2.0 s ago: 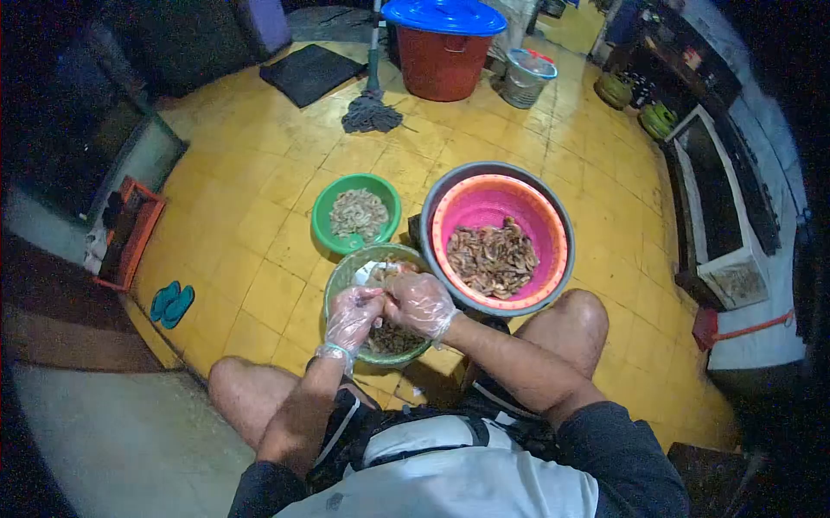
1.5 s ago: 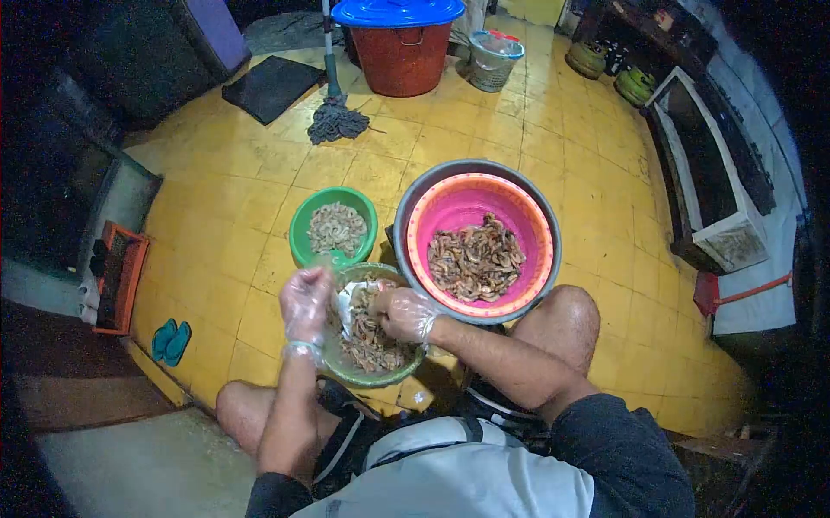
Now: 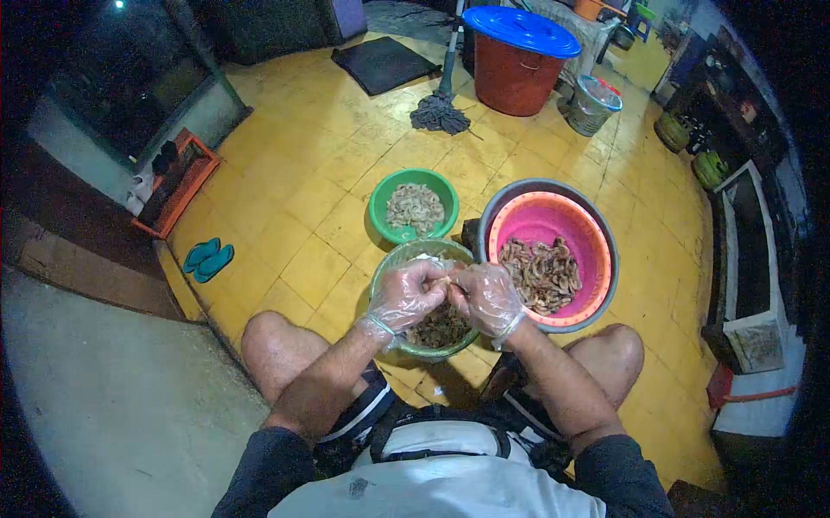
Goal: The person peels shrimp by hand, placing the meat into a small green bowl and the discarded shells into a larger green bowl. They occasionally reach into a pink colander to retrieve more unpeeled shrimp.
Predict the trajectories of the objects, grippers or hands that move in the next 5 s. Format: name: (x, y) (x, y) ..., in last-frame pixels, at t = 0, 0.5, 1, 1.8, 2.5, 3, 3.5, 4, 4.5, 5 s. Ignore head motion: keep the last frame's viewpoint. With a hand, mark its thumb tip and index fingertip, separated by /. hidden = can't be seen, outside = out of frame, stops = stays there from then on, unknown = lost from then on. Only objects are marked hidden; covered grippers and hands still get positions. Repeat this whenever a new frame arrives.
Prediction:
raw shrimp: (446, 280) (429, 276) (431, 279) (441, 284) (441, 283) (447, 284) (445, 282) (435, 279) hidden hidden
left hand: (443, 286)/(442, 278) (419, 272)/(416, 262) (427, 271)/(423, 264) (439, 292)/(437, 284) (436, 289)/(434, 284) (440, 293)/(440, 288) (440, 286)/(436, 281) (431, 280)/(429, 272) (413, 199)/(406, 190) (375, 240)/(370, 228)
right hand: (455, 289)/(461, 287) (441, 295)/(439, 279) (438, 292)/(445, 297) (447, 297)/(451, 295) (446, 294)/(448, 293) (445, 291)/(448, 289) (448, 283)/(452, 278) (456, 293)/(449, 285) (540, 241)/(539, 240) (528, 271)/(530, 267)

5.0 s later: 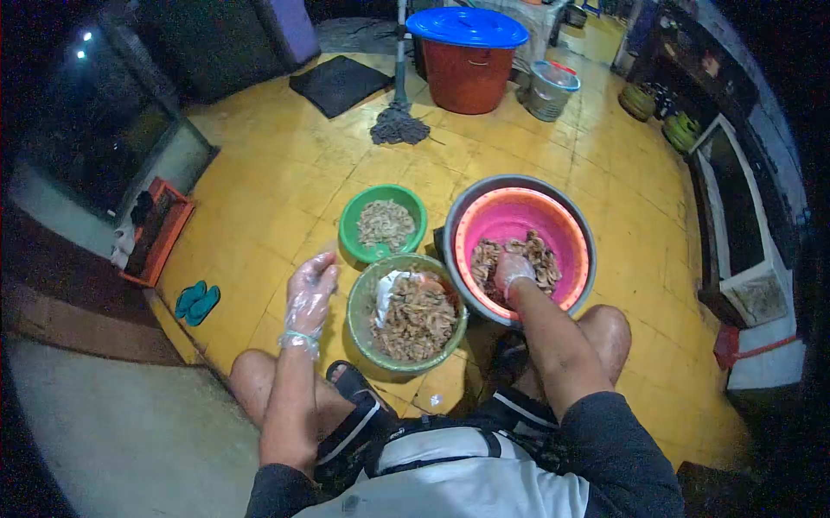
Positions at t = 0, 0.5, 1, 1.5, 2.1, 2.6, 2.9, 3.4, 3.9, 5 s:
raw shrimp: hidden (466, 261) (412, 290) (416, 298) (411, 293) (410, 292) (416, 288) (410, 292) (411, 295) (373, 281)
left hand: (336, 268)/(331, 256) (424, 304)/(433, 301) (405, 295)/(409, 292) (419, 307)/(422, 299) (408, 299)/(406, 285) (406, 296)/(404, 282) (387, 285)/(385, 271) (407, 298)/(402, 287) (416, 305)/(410, 289) (372, 278)/(371, 273)
right hand: (502, 271)/(504, 265) (468, 263)/(478, 267) (428, 304)/(422, 287) (422, 303)/(419, 292) (426, 298)/(422, 286) (420, 301)/(425, 296) (426, 293)/(431, 293) (417, 298)/(417, 291) (424, 297)/(423, 291) (443, 307)/(440, 305)

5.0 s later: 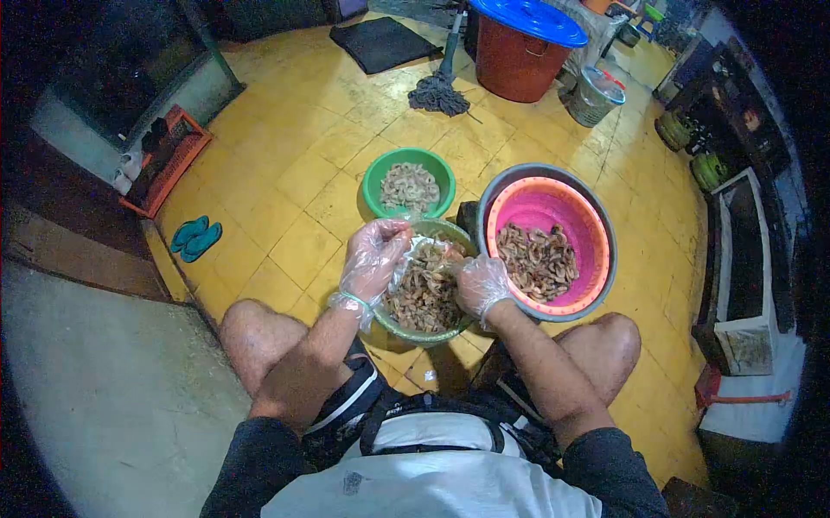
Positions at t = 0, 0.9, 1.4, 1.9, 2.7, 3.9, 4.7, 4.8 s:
raw shrimp: (407, 238) (445, 257) (446, 255) (445, 255) (450, 256) (433, 255) (447, 258) (448, 258)
left hand: (408, 235)/(406, 229) (444, 267)/(444, 252) (442, 263)/(445, 247) (443, 266)/(444, 245) (440, 260)/(442, 253) (428, 256)/(427, 244) (441, 263)/(443, 244) (439, 268)/(442, 251)
right hand: (467, 281)/(463, 278) (449, 260)/(454, 257) (460, 254)/(462, 256) (446, 262)/(449, 255) (453, 258)/(458, 260) (447, 273)/(439, 259) (447, 264)/(454, 265) (449, 263)/(455, 264)

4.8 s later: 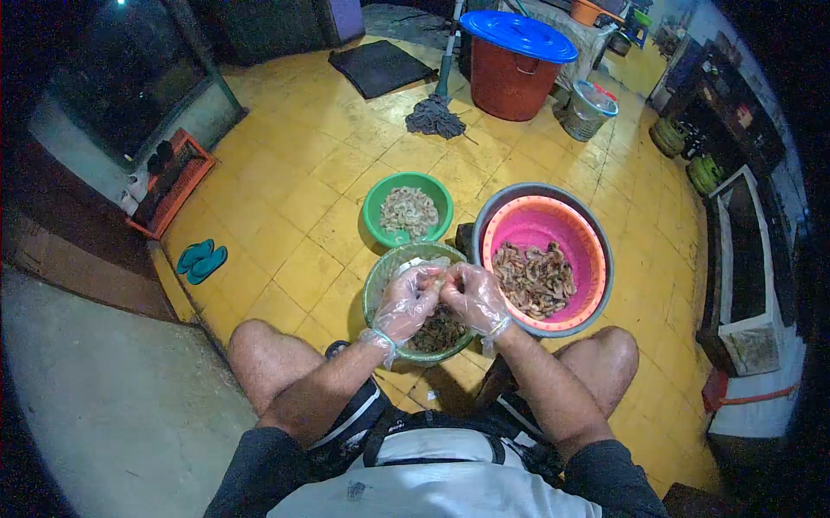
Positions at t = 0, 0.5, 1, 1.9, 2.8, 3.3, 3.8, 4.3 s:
raw shrimp: hidden hidden hidden hidden hidden hidden (556, 232) (441, 288)
left hand: (436, 290)/(438, 274) (436, 287)/(433, 267) (437, 282)/(434, 262) (425, 281)/(425, 257) (412, 287)/(410, 263) (426, 285)/(428, 258) (425, 292)/(425, 267) (441, 299)/(439, 277)
right hand: (445, 285)/(451, 286) (442, 283)/(439, 271) (443, 291)/(449, 291) (441, 287)/(438, 281) (549, 242)/(551, 243) (530, 255)/(538, 252) (550, 233)/(557, 234) (448, 297)/(439, 276)

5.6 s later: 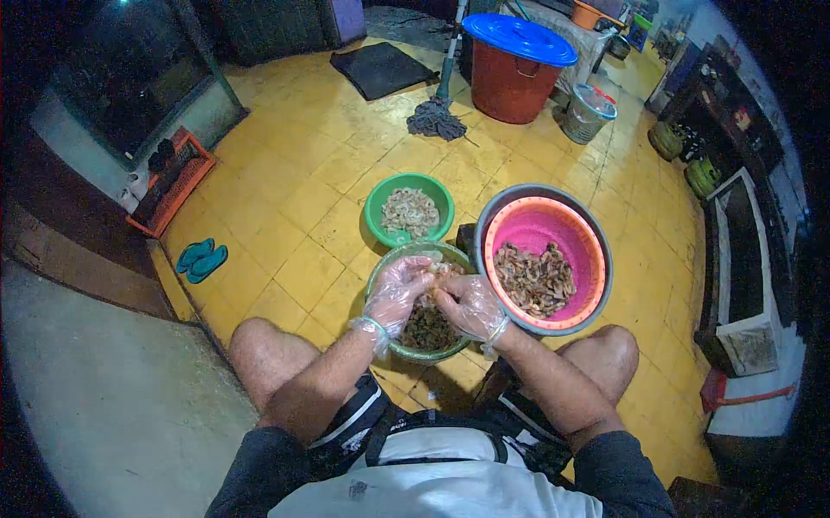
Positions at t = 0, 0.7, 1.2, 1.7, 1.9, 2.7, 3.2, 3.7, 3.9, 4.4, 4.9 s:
raw shrimp: hidden hidden hidden hidden hidden hidden (538, 263) (451, 282) (450, 283) (440, 282) (435, 291)
left hand: (431, 278)/(429, 261) (439, 294)/(437, 286) (437, 299)/(439, 291) (426, 281)/(427, 274) (420, 275)/(415, 273) (407, 258)/(402, 251) (411, 260)/(408, 255) (445, 293)/(451, 276) (441, 289)/(442, 279) (437, 277)/(436, 270) (416, 259)/(418, 253)
right hand: (438, 293)/(444, 302) (445, 300)/(450, 297) (443, 301)/(450, 298) (457, 285)/(461, 284) (452, 294)/(451, 290) (538, 264)/(535, 262) (540, 259)/(543, 257) (453, 290)/(455, 285) (452, 292)/(457, 287) (443, 288)/(442, 282) (444, 294)/(451, 295)

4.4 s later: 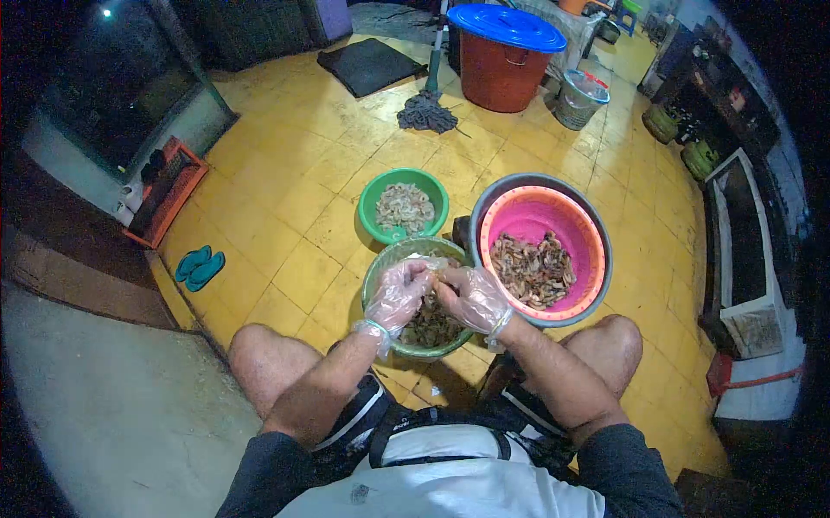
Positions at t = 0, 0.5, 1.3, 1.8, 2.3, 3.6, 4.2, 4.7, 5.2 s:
raw shrimp: (434, 278) (430, 288) (440, 281) (443, 275) (436, 268) (401, 280) hidden hidden hidden
raw shrimp: hidden hidden hidden hidden hidden hidden hidden (539, 247) (456, 285)
left hand: (431, 273)/(431, 267) (409, 256)/(411, 250) (435, 286)/(434, 280) (436, 280)/(438, 272) (427, 273)/(428, 266) (406, 282)/(400, 271) (376, 197)/(372, 182) (391, 225)/(390, 212) (450, 295)/(455, 273)
right hand: (437, 285)/(436, 279) (439, 291)/(447, 292) (442, 286)/(447, 284) (445, 278)/(450, 276) (458, 272)/(456, 269) (465, 278)/(466, 276) (543, 265)/(547, 255) (540, 243)/(545, 246) (461, 292)/(462, 284)

